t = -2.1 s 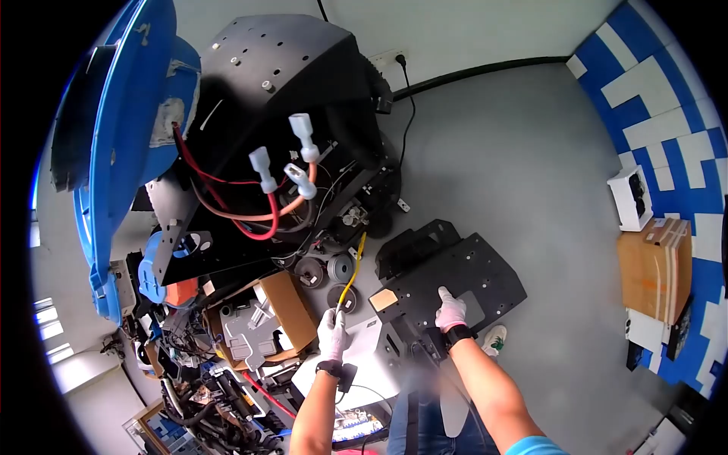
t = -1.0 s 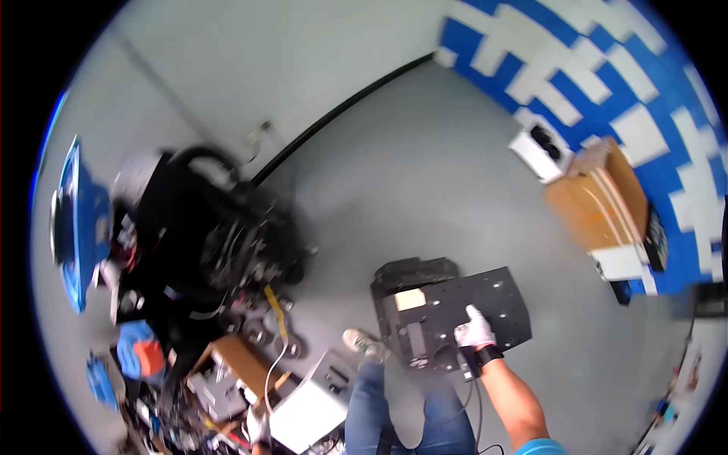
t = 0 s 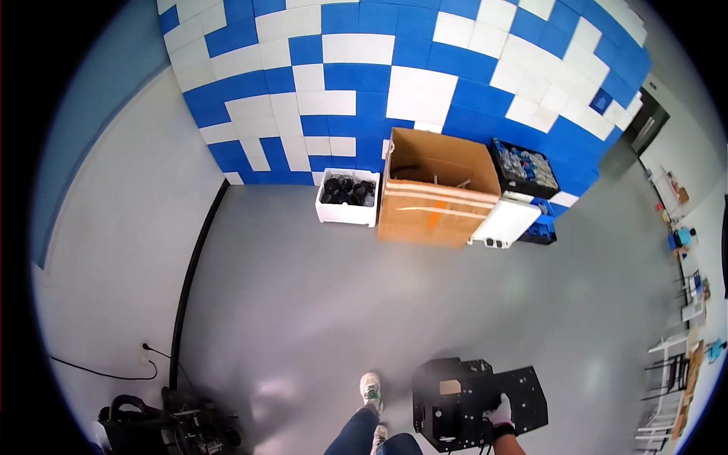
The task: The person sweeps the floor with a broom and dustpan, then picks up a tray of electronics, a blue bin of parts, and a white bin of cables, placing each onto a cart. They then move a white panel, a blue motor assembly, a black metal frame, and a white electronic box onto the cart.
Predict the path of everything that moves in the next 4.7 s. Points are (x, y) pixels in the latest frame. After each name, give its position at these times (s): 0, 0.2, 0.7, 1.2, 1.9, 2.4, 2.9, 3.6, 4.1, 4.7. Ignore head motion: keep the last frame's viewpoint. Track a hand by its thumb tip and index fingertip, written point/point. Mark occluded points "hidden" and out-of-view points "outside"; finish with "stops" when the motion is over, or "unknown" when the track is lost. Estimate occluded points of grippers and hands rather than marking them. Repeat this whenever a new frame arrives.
black metal frame: (472, 404) (488, 393) (485, 365) (406, 291) (261, 185) (235, 156) (243, 162) (253, 168) (260, 165) (269, 165)
left hand: (238, 431)/(238, 429) (214, 435)/(212, 433) (237, 432)/(238, 436) (236, 403)/(240, 407) (239, 361)/(241, 362) (293, 310)/(295, 307) unknown
right hand: (503, 394)/(495, 397) (522, 386)/(512, 390) (510, 364)/(512, 360) (424, 295)/(428, 297) (264, 180)/(266, 185) (229, 156)/(239, 165) unknown

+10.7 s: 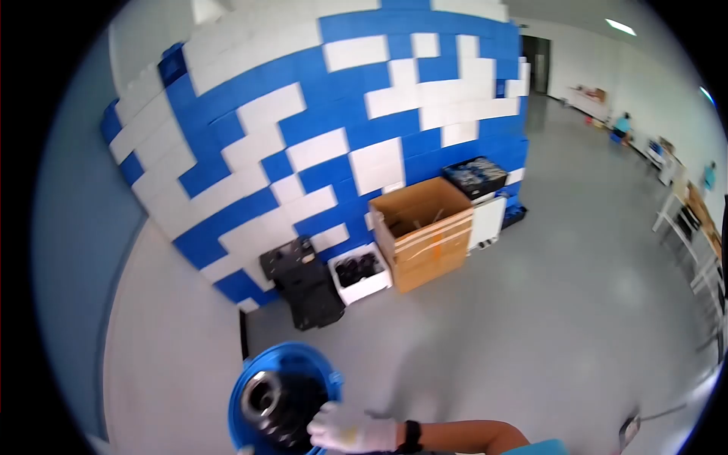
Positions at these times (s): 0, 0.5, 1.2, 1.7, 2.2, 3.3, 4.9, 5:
blue round motor assembly with red wires: hidden (298, 304) (267, 234) (265, 238) (266, 243) (252, 228) (272, 243) (271, 243)

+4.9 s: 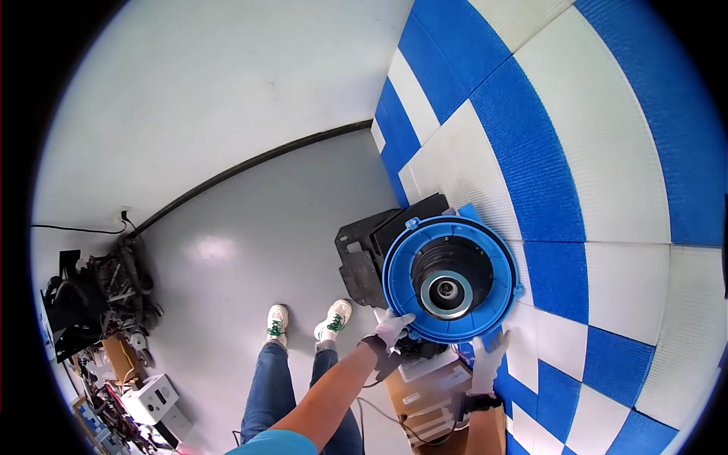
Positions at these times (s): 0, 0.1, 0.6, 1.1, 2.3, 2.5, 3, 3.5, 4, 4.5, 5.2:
blue round motor assembly with red wires: (449, 280) (450, 277) (427, 288) stops
left hand: (414, 315)/(407, 306) (408, 311)/(399, 299) (316, 313)/(316, 296) outside outside outside outside (145, 425)/(151, 423) (145, 421)/(150, 416) (145, 421)/(150, 419) (125, 410)/(127, 409)
right hand: (477, 340)/(508, 329) (472, 334)/(500, 325) (467, 342)/(470, 334) (277, 416)/(281, 398) (134, 373)/(137, 365) (114, 376)/(115, 369) (133, 420)/(135, 414) (134, 405)/(133, 395) (133, 399)/(132, 390) (143, 410)/(146, 401) (151, 414)/(150, 412)

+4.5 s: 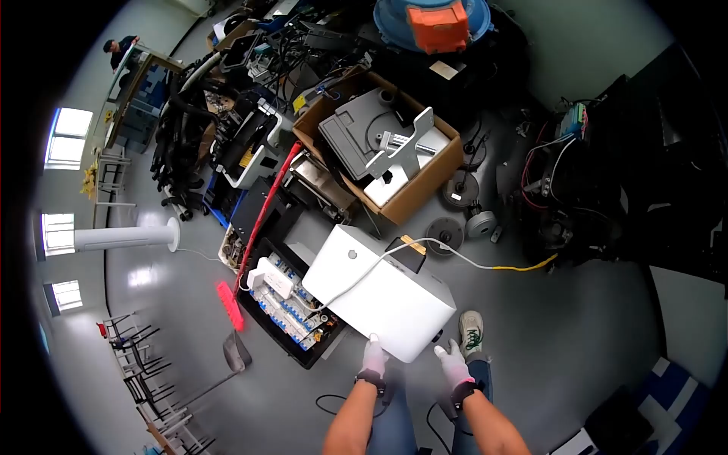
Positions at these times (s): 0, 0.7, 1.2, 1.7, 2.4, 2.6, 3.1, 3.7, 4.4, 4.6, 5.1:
white electronic box: (379, 292) (379, 295) (376, 286) (404, 315) (433, 339) (428, 332) (444, 338) (453, 348) (461, 367) (466, 395) (502, 447)
left hand: (371, 333)/(377, 335) (324, 250)/(320, 244) (347, 235)/(337, 227) (396, 269)/(390, 251) (427, 325)/(425, 298) (430, 324)/(429, 297) (428, 355)/(420, 332) (463, 395)/(462, 371) (491, 402)/(486, 389) (491, 422)/(485, 414) outside
right hand: (436, 348)/(453, 340) (421, 352)/(408, 337) (438, 351)/(425, 339) (437, 383)/(430, 371) (457, 407)/(444, 394) (433, 382)/(428, 377) (478, 409)/(465, 405) (477, 415)/(470, 408) (481, 428)/(474, 425) (496, 448)/(490, 446) outside

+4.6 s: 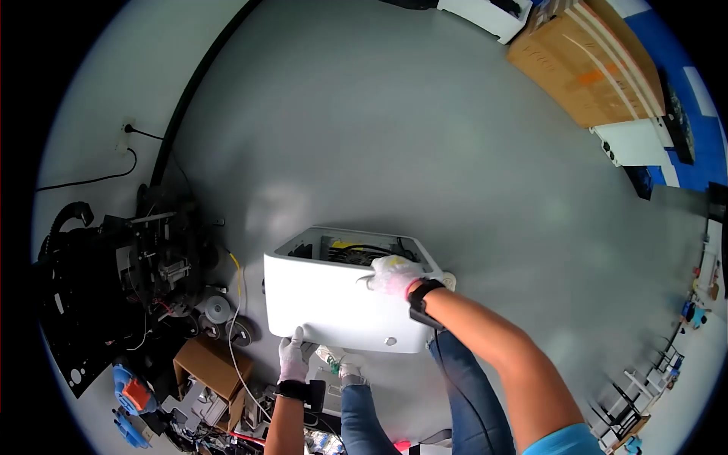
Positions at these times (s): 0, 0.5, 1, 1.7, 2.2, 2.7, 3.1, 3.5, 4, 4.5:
white electronic box: (347, 293) (499, 151) (509, 135) (512, 97) (496, 32) outside outside outside outside outside
left hand: (298, 327)/(302, 328) (445, 156)/(424, 150) (458, 138)/(437, 134) (467, 88)/(444, 90) (450, 15)/(437, 23) outside outside outside outside outside
right hand: (360, 283)/(380, 272) (525, 138)/(531, 135) (549, 193)/(550, 194) (550, 167)/(551, 159) (540, 79)/(540, 83) (538, 20)/(540, 27) (539, 15)/(540, 20) (536, 16)/(537, 22) (534, 25)/(539, 30) (566, 40)/(561, 43)

